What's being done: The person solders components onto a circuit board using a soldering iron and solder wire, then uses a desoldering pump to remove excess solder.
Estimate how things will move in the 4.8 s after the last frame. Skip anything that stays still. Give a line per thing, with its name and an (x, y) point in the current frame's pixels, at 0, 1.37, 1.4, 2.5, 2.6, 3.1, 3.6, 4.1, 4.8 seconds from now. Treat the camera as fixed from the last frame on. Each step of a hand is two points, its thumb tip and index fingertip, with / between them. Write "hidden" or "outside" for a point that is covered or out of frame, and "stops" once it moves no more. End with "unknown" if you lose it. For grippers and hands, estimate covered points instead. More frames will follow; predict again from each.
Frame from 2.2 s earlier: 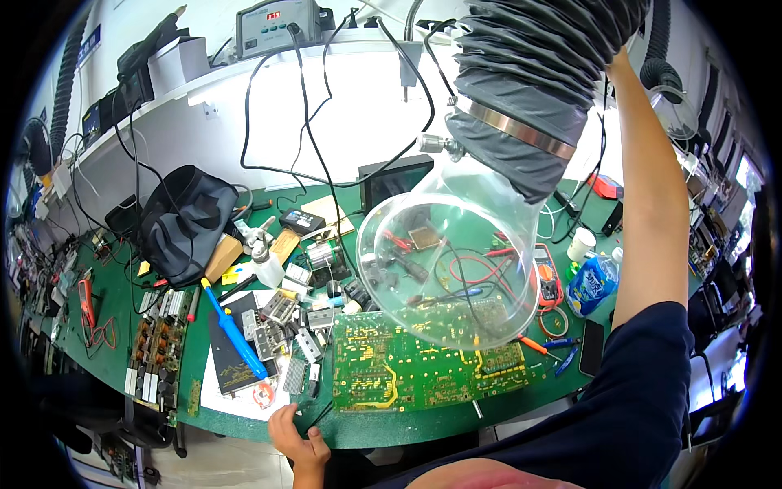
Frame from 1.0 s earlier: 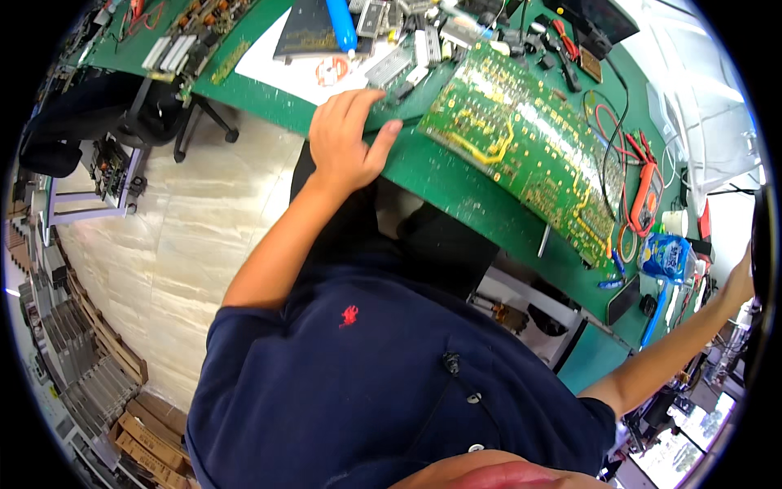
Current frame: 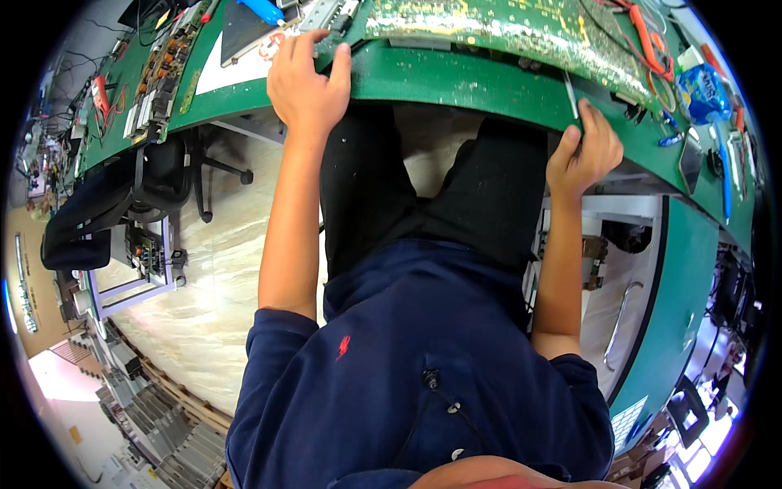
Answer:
office chair with silver armrests: hidden (302, 264) (302, 264) (310, 290) (312, 286) (304, 279) (292, 265) (297, 237) (312, 230)
left hand: (345, 42)/(328, 33) (316, 134)/(307, 119) (318, 142)/(309, 126) (329, 241)/(330, 248) (331, 242)/(332, 247) (327, 244)/(329, 246) (316, 240)/(317, 246) (326, 203)/(327, 208) (339, 190)/(336, 200)
right hand: (576, 119)/(585, 100) (554, 144)/(561, 138) (553, 152)/(561, 144) (526, 263)/(523, 272) (526, 264)/(524, 272) (517, 261)/(518, 268) (507, 252)/(503, 263) (517, 227)/(517, 238) (540, 216)/(534, 224)

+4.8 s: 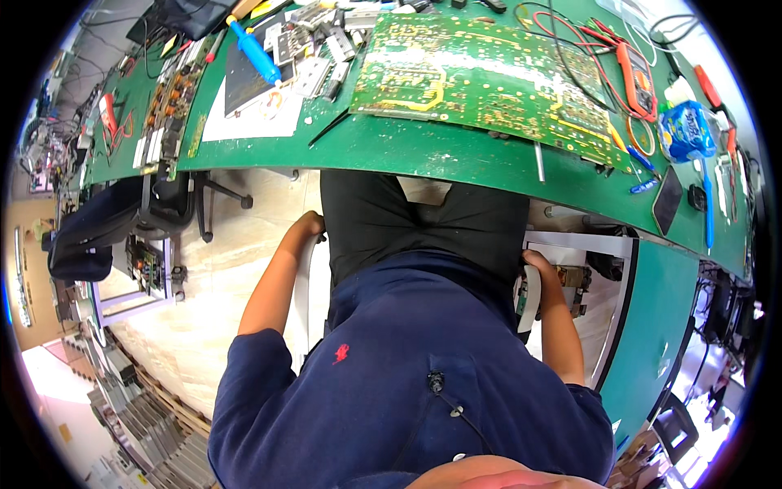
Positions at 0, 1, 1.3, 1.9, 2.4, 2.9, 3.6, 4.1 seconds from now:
left hand: (330, 227)/(327, 236) (380, 191)/(459, 213) (383, 210)/(461, 245) (392, 195)/(458, 214) (439, 226)/(437, 229) (418, 208)/(414, 182) (391, 189)/(422, 176) (411, 164)/(433, 165)
right hand: (518, 252)/(513, 259) (426, 236)/(409, 205) (445, 232)/(434, 206) (456, 205)/(431, 196) (445, 233)/(441, 213) (424, 189)/(418, 177) (410, 188)/(409, 174) (407, 189)/(404, 175)

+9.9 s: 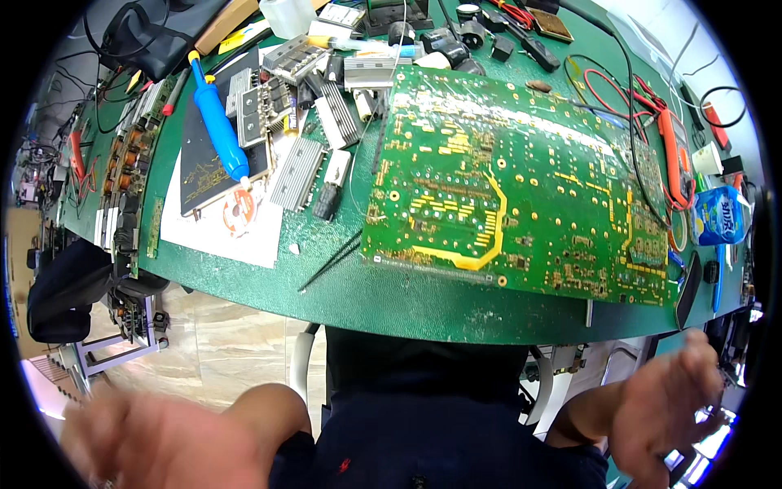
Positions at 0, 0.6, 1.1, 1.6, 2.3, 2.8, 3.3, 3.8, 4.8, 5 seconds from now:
black-handled soldering iron: (574, 11) (574, 11) (574, 11) (574, 11) (574, 11) (574, 11) (585, 9) (678, 85) (637, 206) (634, 191)
silver solder wire: (364, 141) (364, 141) (364, 141) (364, 141) (364, 141) (364, 141) (364, 141) (364, 141) (404, 105) (436, 162)
right hand: (647, 488)/(714, 408) (613, 324)/(648, 294) (607, 321)/(631, 304) (600, 309)/(613, 308) (601, 323)/(617, 314) (595, 40)/(603, 59) outside/(578, 3) (717, 101)/(685, 80) (729, 243)/(678, 192) (729, 266)/(675, 190)

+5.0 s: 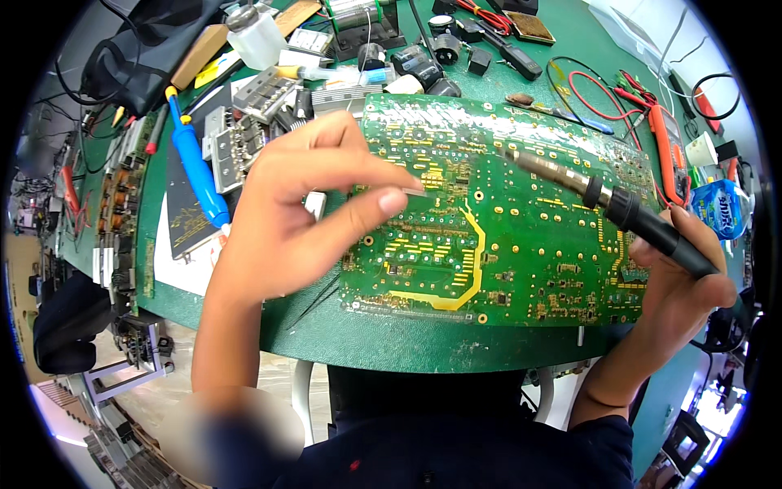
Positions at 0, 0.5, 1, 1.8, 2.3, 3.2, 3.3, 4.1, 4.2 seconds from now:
black-handled soldering iron: (623, 210) (604, 258) (574, 290) (560, 315) stops
silver solder wire: (408, 192) (398, 228) (411, 258) (416, 268) (423, 264) (425, 262) stops
left hand: (391, 197)/(404, 180) (364, 232)/(394, 204) (380, 261)/(383, 247) (384, 267)/(387, 254) (384, 260)/(388, 251) (389, 258)/(393, 249) (389, 258)/(392, 249) (391, 255)/(394, 249) (394, 253)/(397, 246)
right hand: (730, 291)/(671, 203) (671, 280)/(663, 237) (634, 340)/(642, 274) (601, 353)/(625, 319) (604, 342)/(620, 320) (612, 335)/(615, 314) stops

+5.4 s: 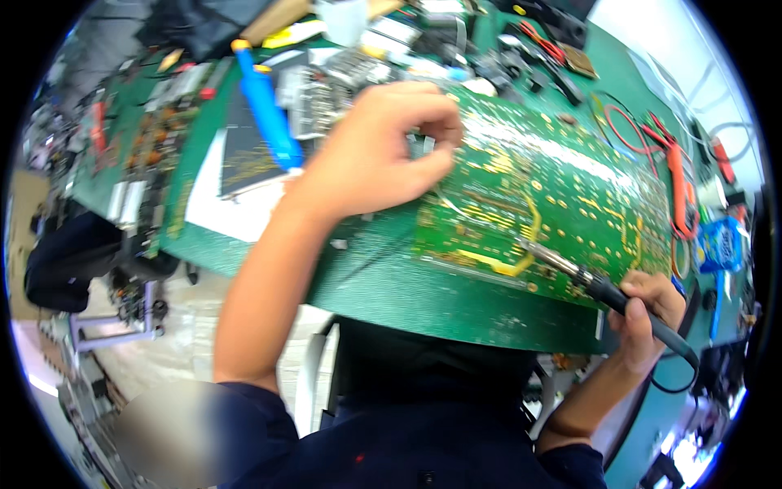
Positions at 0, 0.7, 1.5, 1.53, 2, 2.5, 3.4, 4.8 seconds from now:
black-handled soldering iron: (601, 291) (596, 282) (597, 282) (596, 282) (594, 284) (589, 281) (590, 285) (590, 291)
silver solder wire: (440, 196) (435, 171) stops
blue desoldering pump: (266, 112) (266, 118) (215, 251) (213, 250) (212, 343) (260, 306) (218, 301) (263, 314)
left hand: (441, 147)/(443, 139) (265, 75)/(250, 100) (119, 230)/(154, 201) (113, 240)/(148, 208) (248, 387)/(222, 351) (290, 304)/(290, 295) (245, 308)/(253, 287) (335, 309)/(338, 286)
right hand: (634, 303)/(630, 289) (613, 286)/(611, 282) (619, 289)/(615, 283) (618, 288)/(615, 282) (622, 293)/(617, 288) (622, 299)/(618, 284) (625, 306)/(622, 286) (621, 322)/(628, 296)

